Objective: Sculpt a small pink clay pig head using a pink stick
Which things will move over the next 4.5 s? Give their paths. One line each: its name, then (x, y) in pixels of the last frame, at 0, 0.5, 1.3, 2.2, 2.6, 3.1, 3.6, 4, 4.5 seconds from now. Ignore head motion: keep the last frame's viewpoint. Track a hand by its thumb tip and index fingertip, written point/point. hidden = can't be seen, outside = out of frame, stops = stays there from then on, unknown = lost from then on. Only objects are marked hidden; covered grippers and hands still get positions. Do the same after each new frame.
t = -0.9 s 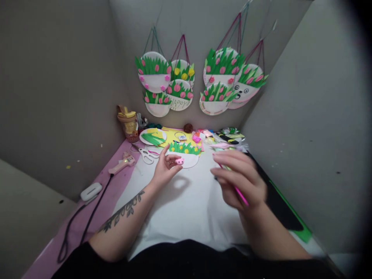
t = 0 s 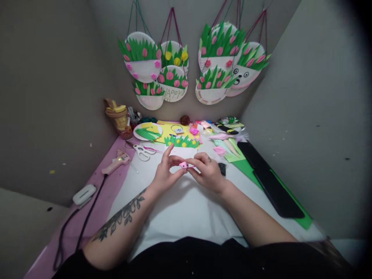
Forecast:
small pink clay pig head: (184, 165) (185, 164) (186, 149) stops
thin pink sculpting stick: hidden hidden hidden hidden (182, 162) (183, 162) (186, 170) (191, 167) hidden
left hand: (185, 171)/(173, 145) (186, 170)/(170, 142) (171, 156)/(155, 137) (171, 156)/(154, 137) (177, 160)/(165, 144) (177, 158)/(168, 147) (186, 163)/(187, 171) (182, 161)/(178, 164) (172, 157)/(173, 158)
right hand: (190, 167)/(185, 161) (191, 164)/(187, 160) (186, 150)/(186, 147) (191, 150)/(189, 146) (188, 164)/(185, 164) (187, 162)/(187, 163) (188, 167)/(184, 166) (185, 169)/(185, 164) (223, 152)/(218, 148)

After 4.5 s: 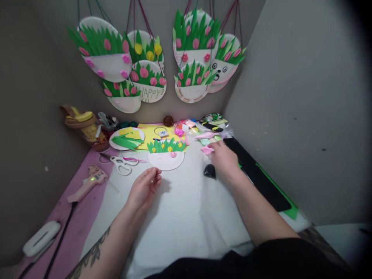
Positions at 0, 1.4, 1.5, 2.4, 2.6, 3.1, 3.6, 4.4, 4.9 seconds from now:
thin pink sculpting stick: hidden (191, 174) (194, 171) (186, 177) (186, 177) (185, 177) hidden hidden (184, 179)
bag of light pink clay: (207, 150) (170, 180) (171, 175) (173, 186) (173, 188) (172, 190) (173, 186) (173, 181) (172, 191)
left hand: (157, 170)/(157, 171) (165, 179)/(165, 178) (154, 168)/(163, 171) (170, 186)/(168, 180) (172, 186)/(171, 191) (172, 187)/(171, 190) (175, 187)/(172, 196) (167, 185)/(165, 189) (167, 183)/(169, 184)
right hand: (211, 155)/(205, 150) (177, 184)/(181, 184) (179, 179)/(185, 179) (173, 188)/(178, 189) (172, 188)/(175, 191) (174, 193)/(174, 192) (173, 192)/(178, 196) (179, 184)/(181, 187) (175, 190)/(178, 193)

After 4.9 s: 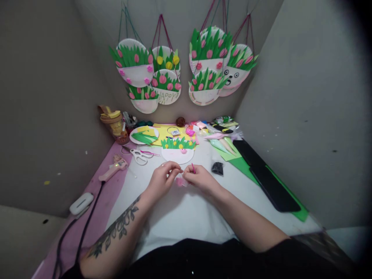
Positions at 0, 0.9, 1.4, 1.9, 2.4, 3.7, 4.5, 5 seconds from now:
bag of light pink clay: (181, 181) (183, 182) (176, 174) (180, 178) (180, 175) stops
left hand: (178, 169)/(179, 171) (181, 176)/(181, 160) (183, 177)/(179, 172) (180, 170)/(179, 173) (180, 172)/(180, 176) (179, 170)/(179, 174) (177, 169)/(178, 175) (176, 170)/(176, 176)
right hand: (185, 177)/(187, 179) (187, 176)/(189, 177) (188, 170)/(192, 174) (187, 174)/(187, 177) stops

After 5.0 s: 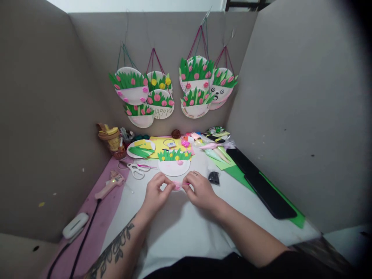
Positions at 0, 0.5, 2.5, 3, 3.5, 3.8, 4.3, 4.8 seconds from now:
bag of light pink clay: (177, 187) (184, 191) (210, 159) stops
bag of reddish hot-pink clay: hidden hidden (192, 135) (190, 134) (189, 133) (193, 128) (175, 180) (172, 182)
left hand: (173, 182)/(173, 188) (181, 188)/(176, 193) (168, 181)/(172, 183) unknown
right hand: (184, 185)/(184, 188) (185, 188)/(181, 190) (195, 138)/(197, 136) (192, 135)/(192, 132) (190, 135)/(190, 132) (191, 130)/(196, 130) (175, 183)/(175, 182) (175, 181)/(181, 183)

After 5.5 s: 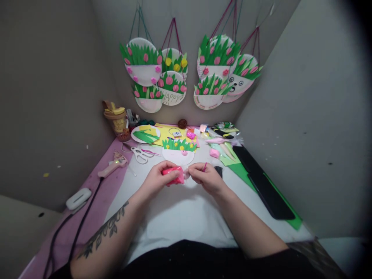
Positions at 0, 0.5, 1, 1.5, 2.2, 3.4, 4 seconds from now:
thin pink sculpting stick: (205, 167) (205, 169) (205, 169) (205, 169) (202, 171) (197, 178) (193, 184)
left hand: (180, 172)/(177, 171) (180, 172)/(177, 172) (180, 171)/(177, 171) (180, 172)/(176, 171) (181, 173)/(178, 172) (183, 184)/(185, 173) (178, 180)/(177, 178)
right hand: (189, 169)/(186, 176) (188, 175)/(186, 179) (189, 176)/(185, 177) (188, 177)/(185, 177) (186, 177)/(185, 180) (189, 177)/(190, 183) (191, 183)/(175, 175)

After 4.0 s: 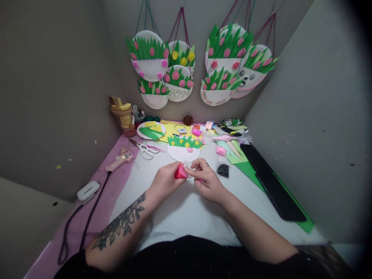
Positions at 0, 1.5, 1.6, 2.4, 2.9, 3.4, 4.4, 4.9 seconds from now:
thin pink sculpting stick: (199, 181) (208, 178) (210, 180) (210, 181) (210, 182) (207, 193) (217, 170) (208, 173)
left hand: (184, 176)/(183, 174) (193, 180)/(191, 173) (191, 180)/(190, 173) (195, 181)/(191, 177) (188, 179)/(191, 173) (183, 177)/(184, 177) (197, 188)/(189, 178) (189, 178)/(189, 165)
right hand: (197, 180)/(181, 171) (193, 177)/(190, 171) (193, 178)/(192, 175) (194, 168)/(196, 171) (197, 174)/(190, 171) (194, 180)/(188, 181) (226, 152)/(215, 160) (209, 173)/(200, 170)

